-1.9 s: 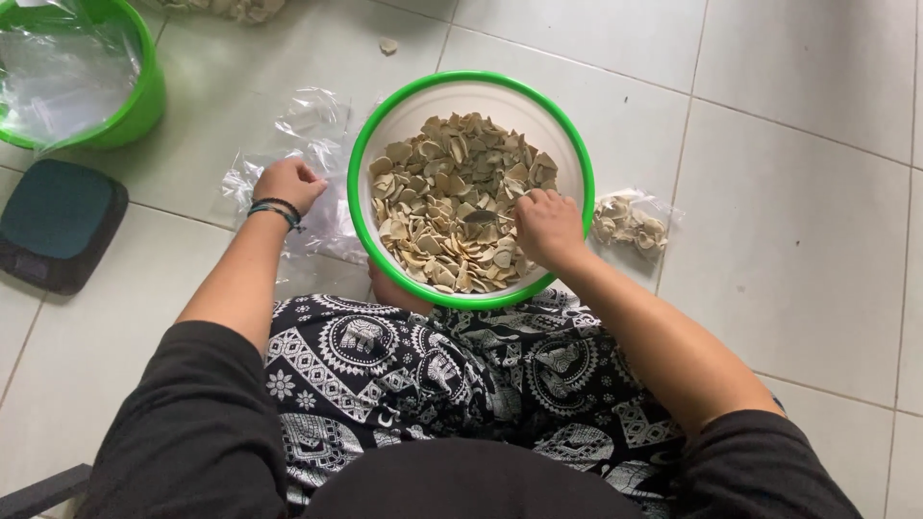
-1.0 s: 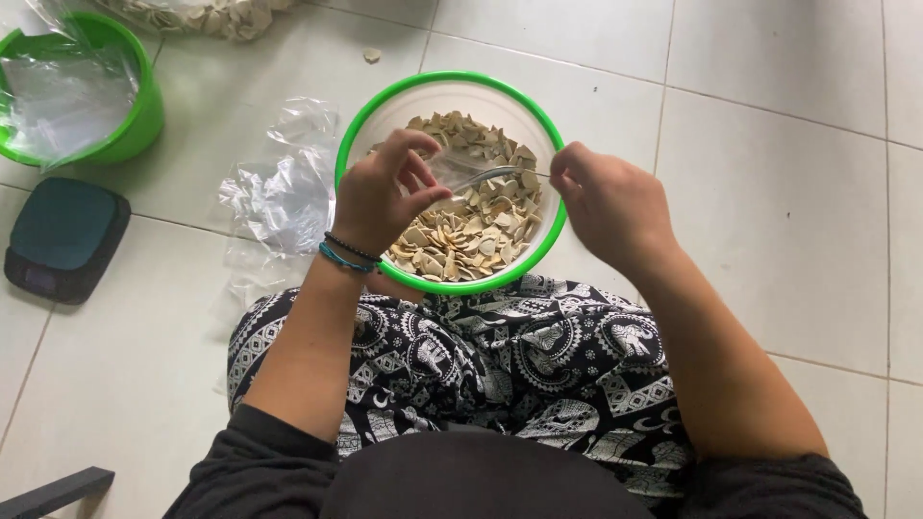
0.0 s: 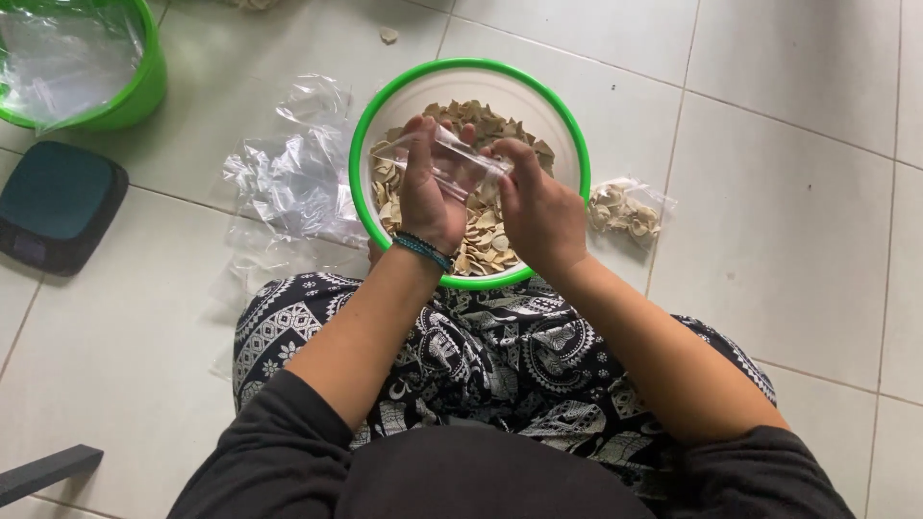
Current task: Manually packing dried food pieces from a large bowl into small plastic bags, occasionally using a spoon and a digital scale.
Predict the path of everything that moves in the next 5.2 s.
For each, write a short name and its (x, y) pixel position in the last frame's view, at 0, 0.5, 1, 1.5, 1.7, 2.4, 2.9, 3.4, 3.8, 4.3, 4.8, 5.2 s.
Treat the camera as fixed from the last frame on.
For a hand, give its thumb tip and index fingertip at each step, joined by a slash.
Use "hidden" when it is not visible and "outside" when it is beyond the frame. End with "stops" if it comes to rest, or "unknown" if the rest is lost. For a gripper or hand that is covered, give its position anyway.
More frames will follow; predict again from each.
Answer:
metal spoon: (538, 167) (538, 163) (511, 205) (506, 214) (504, 227) (489, 239) (515, 188) (506, 133) (520, 207) (507, 230) (531, 193) (487, 150)
small clear plastic bag: (450, 159) (361, 124) (370, 124) (380, 131) (386, 133) (393, 136) (419, 152) (418, 149) (405, 145) (415, 147) (449, 182) (454, 172)
left hand: (428, 120)/(426, 124) (310, 110)/(328, 118) (311, 117)/(341, 112) (323, 121)/(351, 118) (329, 122)/(356, 119) (334, 124)/(358, 123) (372, 128)/(394, 135) (373, 138)/(404, 136) (355, 131)/(379, 130) (362, 130)/(375, 134) (409, 149)/(419, 162) (417, 157)/(433, 174)
right hand: (506, 181)/(498, 147) (569, 166)/(560, 170) (540, 205)/(522, 217) (529, 209)/(516, 219) (529, 210)/(512, 223) (494, 223)/(501, 242) (544, 184)/(534, 185) (549, 135)/(537, 143) (526, 209)/(524, 215) (511, 222)/(507, 229) (551, 184)/(547, 181) (530, 158)/(517, 153)

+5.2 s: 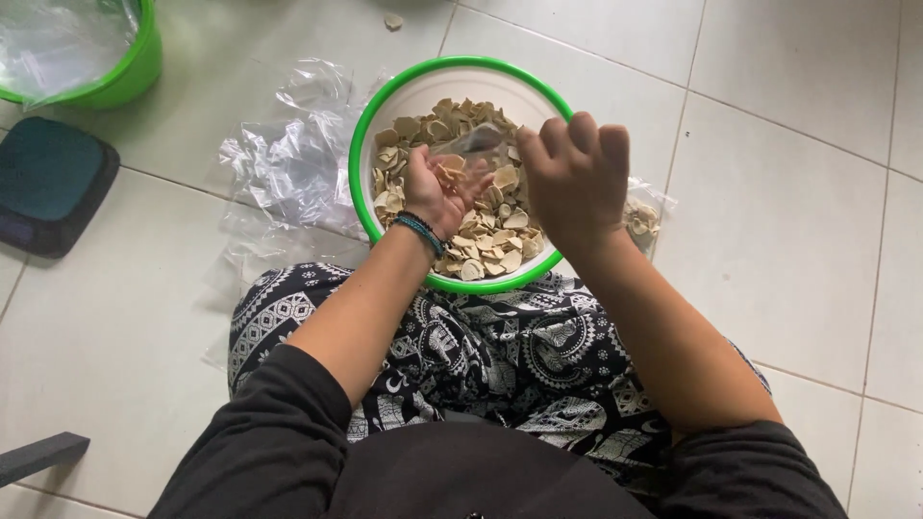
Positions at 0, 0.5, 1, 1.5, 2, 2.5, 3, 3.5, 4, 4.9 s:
metal spoon: (499, 136) (507, 192) (515, 224) (508, 217) (527, 169) (522, 165) (497, 134) (565, 89) (487, 225) (495, 214)
small clear plastic bag: (461, 159) (395, 134) (418, 137) (420, 141) (455, 162) (450, 165) (475, 164) (437, 118) (415, 116) (427, 124)
left hand: (423, 142)/(439, 160) (349, 114)/(381, 114) (375, 114)/(389, 134) (371, 114)/(387, 134) (413, 139)/(426, 158) (404, 145)/(418, 163) (447, 127)/(479, 156) (400, 105)/(444, 112) (363, 101)/(417, 100) (370, 104)/(405, 142)
right hand: (544, 144)/(530, 139) (523, 201)/(517, 201) (524, 218)/(520, 221) (517, 216)/(511, 215) (542, 169)/(537, 164) (537, 165)/(535, 160) (539, 142)/(527, 138) (603, 107)/(598, 116) (492, 218)/(492, 232) (517, 205)/(502, 207)

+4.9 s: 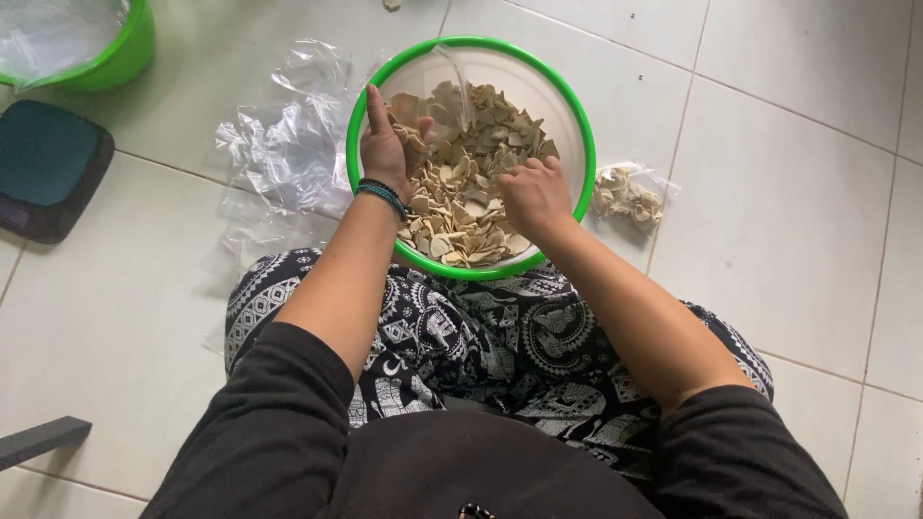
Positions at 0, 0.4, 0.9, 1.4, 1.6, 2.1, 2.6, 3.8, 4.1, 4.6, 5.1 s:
metal spoon: (499, 200) (499, 218) (518, 205) (547, 140) (521, 128) (524, 192) (527, 203) (509, 123) (514, 118) (522, 128) (538, 130)
small clear plastic bag: (430, 107) (430, 107) (443, 123) (482, 150) (486, 160) (458, 131) (454, 123) (489, 150) (502, 159) (514, 163) (514, 163)
left hand: (371, 86)/(407, 126) (373, 85)/(408, 127) (383, 92)/(408, 126) (443, 112)/(459, 148) (450, 117)/(480, 154) (408, 93)/(441, 99) (413, 94)/(447, 133) (463, 109)/(474, 139) (477, 111)/(478, 143) (347, 129)/(324, 102) (74, 252)/outside
right hand: (521, 191)/(506, 194) (507, 208)/(489, 204) (527, 202)/(521, 205) (574, 144)/(575, 139) (572, 134)/(563, 134) (554, 174)/(553, 188) (540, 193)/(533, 206) (500, 153)/(519, 149) (513, 149)/(520, 147) (527, 152)/(531, 151) (537, 150)/(540, 153)

